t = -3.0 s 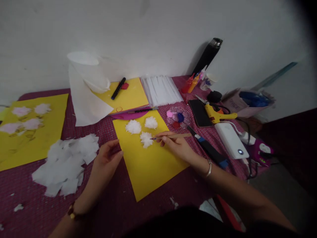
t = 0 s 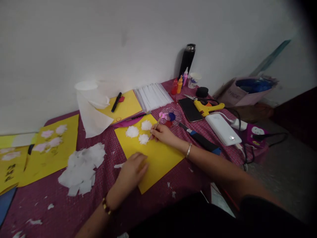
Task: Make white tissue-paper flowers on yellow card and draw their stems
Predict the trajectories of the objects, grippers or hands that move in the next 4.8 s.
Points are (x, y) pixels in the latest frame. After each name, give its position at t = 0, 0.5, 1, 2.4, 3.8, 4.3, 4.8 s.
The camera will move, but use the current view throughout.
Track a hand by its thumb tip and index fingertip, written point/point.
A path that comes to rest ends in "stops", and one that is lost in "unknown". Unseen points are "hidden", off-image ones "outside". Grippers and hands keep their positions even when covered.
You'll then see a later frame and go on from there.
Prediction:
thin wooden-colored craft tool: (156, 128) (158, 128) (158, 130) (157, 130) (162, 126) (165, 146) (167, 161)
small white tissue piece: hidden hidden hidden hidden (138, 140) (139, 150) (145, 158)
left hand: (147, 163)/(149, 159) (139, 146)/(142, 138) (139, 149)/(144, 141) (140, 150)/(145, 143) (138, 143)/(136, 145) (138, 154)/(135, 157) (131, 148)/(130, 141)
right hand: (150, 131)/(151, 133) (150, 132)/(149, 134) (151, 133)/(150, 135) (151, 135)/(150, 138) (153, 131)/(154, 132) (161, 148)/(157, 148) (188, 142)/(182, 140)

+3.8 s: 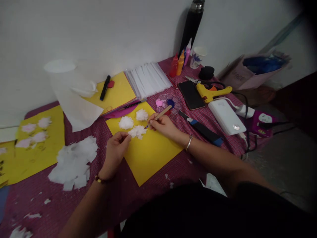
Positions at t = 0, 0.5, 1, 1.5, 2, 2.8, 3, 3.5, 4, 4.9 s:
thin wooden-colored craft tool: (158, 116) (162, 139) (165, 153) stops
yellow hot glue gun: (211, 93) (211, 93) (211, 93) (211, 93) (211, 83) (163, 138) (163, 138) (159, 137) (159, 137) (162, 136)
small white tissue piece: (133, 133) (134, 144) (141, 150) stops
left hand: (132, 136)/(130, 138) (132, 149)/(130, 152) (125, 142)/(124, 134) (120, 141)/(121, 137) (121, 140)/(124, 137) (141, 148)/(142, 141) (138, 148)/(144, 142) (137, 147)/(142, 141) stops
right hand: (149, 122)/(149, 124) (158, 141)/(154, 140) (188, 133)/(181, 132) (213, 92)/(208, 90) (220, 86)/(217, 79) (166, 144)/(166, 143) (165, 144)/(166, 143) (159, 143)/(162, 141) stops

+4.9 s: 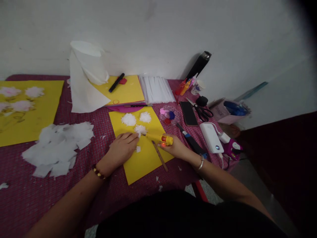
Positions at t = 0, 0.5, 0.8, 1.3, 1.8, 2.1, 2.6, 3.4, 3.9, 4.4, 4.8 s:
thin wooden-colored craft tool: (160, 157) (160, 157) (160, 157) (160, 157) (160, 157) (160, 157) (158, 152) (170, 146) (173, 136) (162, 135) (157, 138)
yellow hot glue gun: (162, 139) (161, 138) (161, 139) (188, 114) (204, 118) (202, 115) (204, 118) stops
left hand: (134, 144)/(139, 139) (135, 145)/(140, 139) (135, 144)/(139, 140) (133, 140)/(137, 138) (119, 130)/(125, 133) (124, 137)/(125, 137) (139, 150)/(132, 152) (135, 148)/(145, 147) (139, 150)/(140, 151) (141, 158)/(145, 156) (129, 143)/(129, 144)
right hand: (158, 145)/(163, 145) (156, 145)/(160, 144) (159, 144)/(161, 144) (180, 124)/(178, 120) (200, 123)/(208, 118) (199, 120)/(209, 116) (156, 157)/(157, 149) (168, 145)/(163, 143) (170, 136)/(165, 131) (157, 140)/(156, 140) (153, 141)/(151, 141)

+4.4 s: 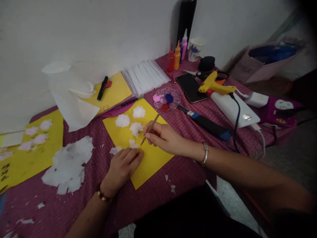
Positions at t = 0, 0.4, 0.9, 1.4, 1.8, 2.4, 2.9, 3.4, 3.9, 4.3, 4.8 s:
thin wooden-colored craft tool: (151, 128) (147, 133) (145, 134) (142, 132) (143, 135) (144, 134) (145, 133) (150, 138) (155, 133) (152, 133) (152, 135)
small white tissue piece: (135, 146) (135, 146) (135, 147) (135, 149) (135, 149) (137, 148) (138, 150) (139, 148) (140, 134) (135, 133) hidden
left hand: (139, 159)/(144, 156) (124, 147)/(125, 147) (131, 148)/(136, 145) (133, 152)/(133, 150) (134, 152)/(133, 153) (135, 152)/(135, 151) (134, 150)/(136, 151) (136, 150)/(138, 151) (137, 135)/(139, 137) (132, 136)/(133, 133) (131, 134)/(131, 133)
right hand: (146, 136)/(146, 136) (143, 139)/(142, 138) (141, 139)/(141, 138) (139, 135)/(140, 134) (139, 139)/(140, 139) (140, 138)/(141, 138) (140, 139)/(141, 139) (142, 144)/(143, 145) (149, 135)/(147, 136) (147, 135)/(145, 135) (146, 137)/(144, 137)

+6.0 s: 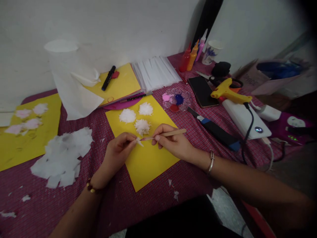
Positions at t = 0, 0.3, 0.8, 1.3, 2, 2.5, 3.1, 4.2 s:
thin wooden-colored craft tool: (164, 135) (164, 137) (165, 134) (165, 138) (159, 137) (159, 136) (159, 138) (158, 139)
small white tissue piece: (140, 141) (141, 142) (139, 141) (147, 141) (141, 133) stops
left hand: (137, 142)/(136, 143) (138, 143)/(138, 144) (137, 141)/(137, 136) (146, 142)/(147, 143) (139, 134)/(137, 135) (139, 135)/(138, 135) (140, 136)/(139, 136) (142, 139)/(142, 139)
right hand: (154, 137)/(155, 138) (153, 139)/(155, 141) (154, 137)/(155, 138) (155, 142)/(153, 146) (155, 137)/(148, 137) (154, 137)/(147, 137) (154, 138)/(147, 136) (152, 141)/(146, 139)

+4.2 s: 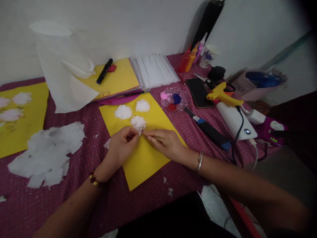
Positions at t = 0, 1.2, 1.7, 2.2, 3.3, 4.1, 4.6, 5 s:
thin wooden-colored craft tool: (156, 137) (164, 131) (165, 129) (161, 126) (163, 126) (165, 128) (161, 129) (155, 134)
small white tissue square: (107, 143) (110, 144) (119, 138) (131, 137) (126, 130) (141, 130) (142, 130) (138, 130)
left hand: (138, 136)/(138, 136) (108, 147)/(104, 141) (119, 139)/(112, 140) (132, 140)/(127, 135) (127, 130)/(123, 133) (141, 130)/(139, 132) (139, 126)/(137, 131) (133, 123)/(133, 128)
right hand: (149, 138)/(143, 136) (154, 132)/(153, 137) (154, 131)/(150, 133) (153, 128)/(149, 127) (154, 127)/(152, 130) (156, 128)/(153, 132) (152, 130)/(148, 134) (150, 136)/(143, 134)

